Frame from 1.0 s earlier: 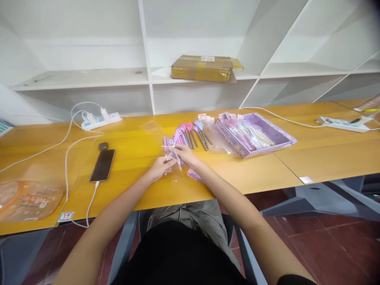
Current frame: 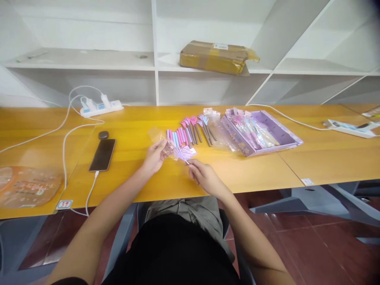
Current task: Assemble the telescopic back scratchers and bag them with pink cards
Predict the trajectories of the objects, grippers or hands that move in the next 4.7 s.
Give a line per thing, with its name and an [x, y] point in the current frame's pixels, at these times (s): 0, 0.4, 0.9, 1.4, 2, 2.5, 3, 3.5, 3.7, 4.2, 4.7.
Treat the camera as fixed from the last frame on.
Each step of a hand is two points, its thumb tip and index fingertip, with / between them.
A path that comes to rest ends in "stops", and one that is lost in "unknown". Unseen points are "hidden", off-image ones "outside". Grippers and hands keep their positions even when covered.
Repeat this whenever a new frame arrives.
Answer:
purple back scratcher: [185, 160] [183, 160] [181, 157] [169, 148] [173, 145] [174, 149] [177, 146] [180, 149] [180, 149] [172, 185] [171, 191]
clear plastic bag: [162, 141] [161, 142] [165, 143] [161, 141] [170, 140] [173, 144] [175, 142] [178, 145] [180, 145] [173, 188] [172, 192]
pink card: hidden hidden hidden hidden hidden hidden hidden hidden hidden [189, 151] [189, 138]
left hand: [167, 139]/[168, 143] [172, 142]/[172, 145] [174, 145]/[174, 147] [181, 154]/[181, 154] [183, 154]/[183, 156] [182, 154]/[181, 155] [187, 160]/[188, 161] [192, 172]/[189, 170] [187, 164]/[185, 162] [175, 145]/[173, 154] [175, 144]/[175, 159]
right hand: [190, 165]/[188, 170] [187, 165]/[183, 164] [190, 167]/[187, 157] [180, 154]/[184, 146] [182, 172]/[184, 164] [192, 168]/[193, 167] [189, 168]/[189, 167] [189, 166]/[192, 168] [187, 172]/[190, 174] [184, 168]/[187, 167] [190, 141]/[192, 137]

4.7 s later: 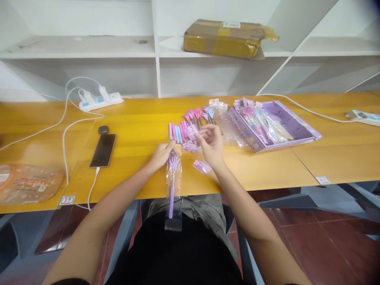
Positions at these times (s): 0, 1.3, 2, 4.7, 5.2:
pink card: [192, 132] [182, 146] [184, 148] hidden hidden
left hand: [177, 139]/[176, 154] [184, 151]/[181, 147] [182, 145]/[181, 148] [178, 132]/[178, 133] [199, 102]/[205, 91]
right hand: [193, 135]/[195, 131] [184, 146]/[179, 148] [187, 141]/[186, 143] [224, 95]/[212, 107] [247, 60]/[170, 97]

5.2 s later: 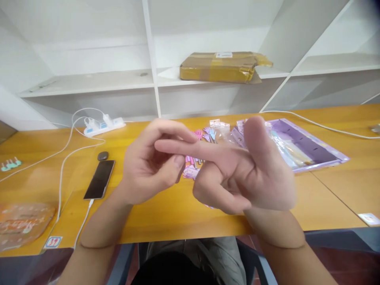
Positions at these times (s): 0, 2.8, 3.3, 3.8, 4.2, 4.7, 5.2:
purple handle grip: [170, 158] [170, 158] [170, 158] [170, 158] [167, 157] [169, 167] [168, 170]
telescopic metal rod with purple claw: [220, 148] [220, 148] [220, 148] [220, 148] [220, 146] [222, 144] [205, 158]
left hand: [186, 158]/[192, 145] [165, 152]/[178, 153] [166, 141]/[165, 150] [172, 158]/[173, 158] [166, 161]/[167, 153] [169, 168]/[170, 168] [169, 170]/[172, 168]
right hand: [237, 115]/[152, 153] [224, 175]/[169, 155] [222, 123]/[215, 131] [228, 146]/[225, 146] [211, 151]/[215, 150] [217, 142]/[220, 146] [205, 150]/[203, 155]

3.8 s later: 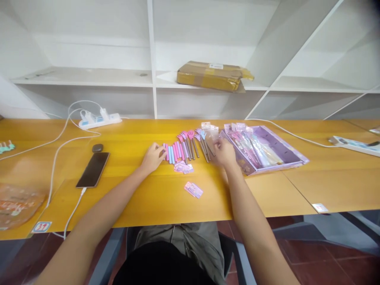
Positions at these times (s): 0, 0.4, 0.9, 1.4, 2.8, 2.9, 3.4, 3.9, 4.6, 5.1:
purple handle grip: [164, 150] [161, 151] [163, 158] [161, 161] [164, 168] [164, 168] [164, 163] [165, 165] [163, 164] [161, 164]
telescopic metal rod with purple claw: [210, 145] [208, 144] [210, 140] [193, 150] [194, 153] [194, 153] [191, 147] [194, 160] [190, 162] [188, 163]
left hand: [165, 152]/[166, 152] [159, 156]/[160, 149] [162, 160]/[163, 161] [162, 162]/[165, 161] [166, 170]/[166, 177] [166, 169]/[166, 176] [163, 165]/[166, 163] [164, 166]/[166, 166] [162, 166]/[166, 165] [163, 167]/[163, 166]
right hand: [216, 144]/[213, 145] [201, 149]/[204, 148] [206, 139]/[208, 143] [195, 145]/[193, 150] [192, 150]/[190, 151] [192, 151]/[189, 152] [194, 144]/[187, 147] [218, 132]/[203, 141] [204, 141]/[196, 147] [199, 145]/[191, 151]

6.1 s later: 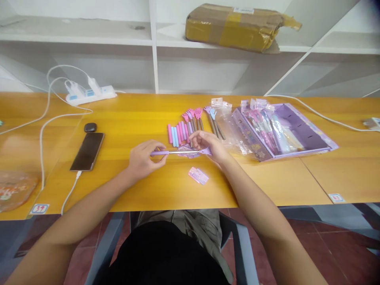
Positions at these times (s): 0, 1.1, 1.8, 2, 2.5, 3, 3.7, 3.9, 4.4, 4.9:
purple handle grip: [159, 153] [163, 157] [165, 160] [166, 161] [167, 161] [167, 162] [162, 152] [163, 152] [158, 150] [93, 145]
telescopic metal rod with purple claw: [189, 152] [187, 156] [187, 159] [187, 160] [186, 159] [186, 161] [185, 148] [189, 147] [186, 150] [213, 147]
left hand: [165, 154]/[164, 150] [170, 157]/[168, 154] [173, 160]/[170, 158] [173, 161]/[171, 160] [174, 161]/[171, 160] [174, 162]/[173, 163] [171, 153]/[167, 147] [168, 156]/[167, 150] [162, 151]/[161, 150] [89, 145]/[94, 144]
right hand: [198, 133]/[191, 141] [189, 140]/[184, 147] [187, 143]/[180, 148] [186, 144]/[179, 149] [185, 147]/[177, 150] [185, 148]/[176, 151] [198, 149]/[193, 147] [202, 150]/[196, 149] [206, 153]/[204, 155] unknown

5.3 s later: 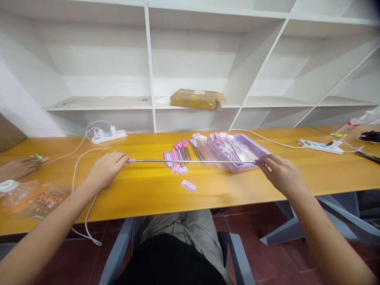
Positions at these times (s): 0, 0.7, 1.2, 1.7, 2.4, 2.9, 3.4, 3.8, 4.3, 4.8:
purple handle grip: [128, 161] [167, 169] [163, 173] [162, 173] [120, 163] [127, 169] [136, 170] [159, 171] [159, 176] [159, 175]
telescopic metal rod with purple claw: [197, 162] [178, 167] [174, 172] [174, 172] [179, 164] [188, 169] [184, 168] [172, 171] [174, 176] [175, 173]
left hand: [127, 163]/[129, 162] [162, 172]/[163, 173] [163, 174]/[161, 175] [161, 174]/[161, 175] [126, 165]/[125, 166] [126, 170]/[125, 170] [138, 172]/[137, 172] [159, 172]/[157, 173] [159, 177]/[157, 177] [160, 176]/[158, 175]
right hand: [257, 162]/[256, 164] [188, 165]/[188, 169] [180, 172]/[180, 171] [180, 172]/[181, 172] [228, 166]/[226, 169] [238, 171]/[238, 172] [219, 165]/[218, 167] [179, 174]/[177, 173] [179, 176]/[178, 173] [181, 172]/[182, 174]

